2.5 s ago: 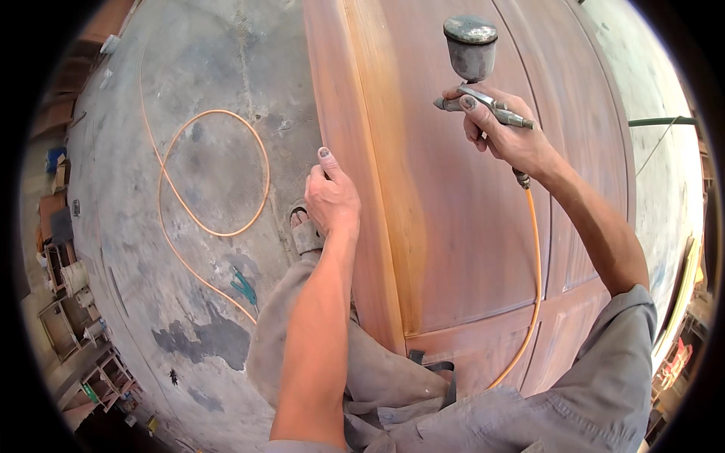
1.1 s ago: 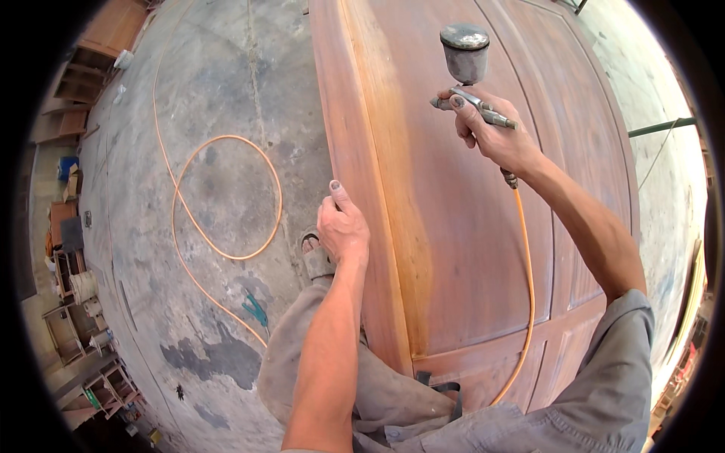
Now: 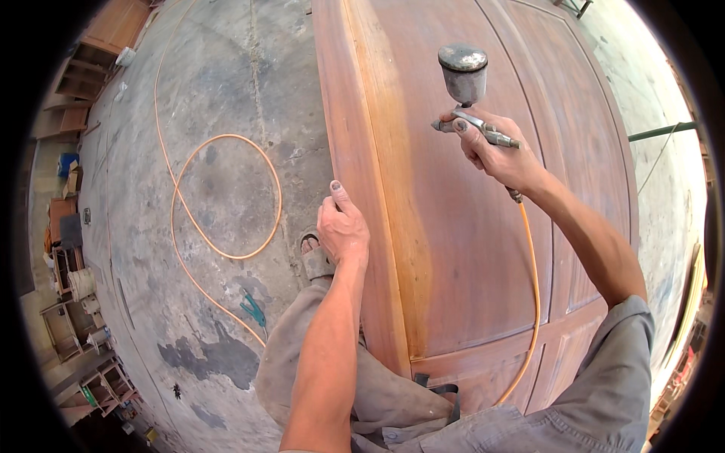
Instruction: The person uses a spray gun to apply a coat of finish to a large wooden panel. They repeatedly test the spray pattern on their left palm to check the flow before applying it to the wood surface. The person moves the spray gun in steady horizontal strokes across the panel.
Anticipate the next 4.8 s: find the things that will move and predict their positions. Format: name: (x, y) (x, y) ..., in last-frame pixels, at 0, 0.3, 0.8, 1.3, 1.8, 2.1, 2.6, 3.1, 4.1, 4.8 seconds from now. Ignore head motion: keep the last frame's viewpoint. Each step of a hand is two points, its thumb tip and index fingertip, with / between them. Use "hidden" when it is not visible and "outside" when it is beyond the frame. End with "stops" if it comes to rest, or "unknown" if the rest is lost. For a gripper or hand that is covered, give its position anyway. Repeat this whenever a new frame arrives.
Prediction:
metal spray gun with paint cup: (467, 104) (476, 106) (487, 146) (484, 157) (485, 159) (487, 193) (488, 241) (499, 225) (507, 259) (509, 269)
left hand: (336, 183)/(343, 205) (336, 181)/(341, 200) (336, 181)/(343, 202) (337, 181)/(344, 205) (336, 180)/(343, 204) (336, 178)/(344, 202) (333, 175)/(342, 199) (331, 175)/(340, 198) (331, 173)/(336, 191) (299, 366)/(296, 355)
right hand: (458, 123)/(449, 130) (464, 123)/(455, 129) (480, 172)/(465, 169) (473, 187)/(461, 181) (475, 189)/(462, 181) (481, 227)/(468, 215) (485, 274)/(472, 263) (493, 257)/(480, 241) (498, 293)/(487, 275) (494, 304)/(485, 285)

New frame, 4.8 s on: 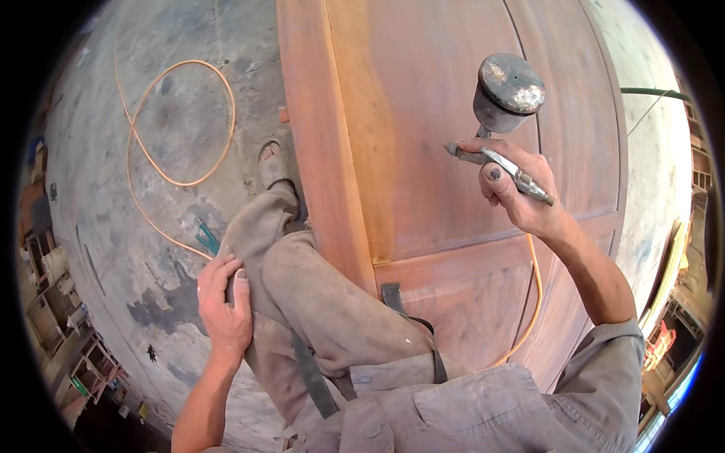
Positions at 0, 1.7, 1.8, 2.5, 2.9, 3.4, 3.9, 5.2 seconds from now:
metal spray gun with paint cup: (496, 130) (486, 227) (486, 231) (468, 250) (462, 226) (461, 245) (464, 166) (473, 93)
left hand: (239, 278)/(236, 264) (232, 269)/(235, 261) (232, 269)/(235, 261) (232, 270)/(235, 262) (233, 271)/(236, 263) (235, 272)/(237, 264) (238, 269)/(241, 264) outside
right hand: (482, 171)/(467, 155) (471, 267)/(457, 244) (470, 271)/(457, 248) (450, 295)/(440, 268) (447, 273)/(435, 247) (450, 286)/(437, 262) (449, 209)/(435, 187) (421, 99)/(426, 100)

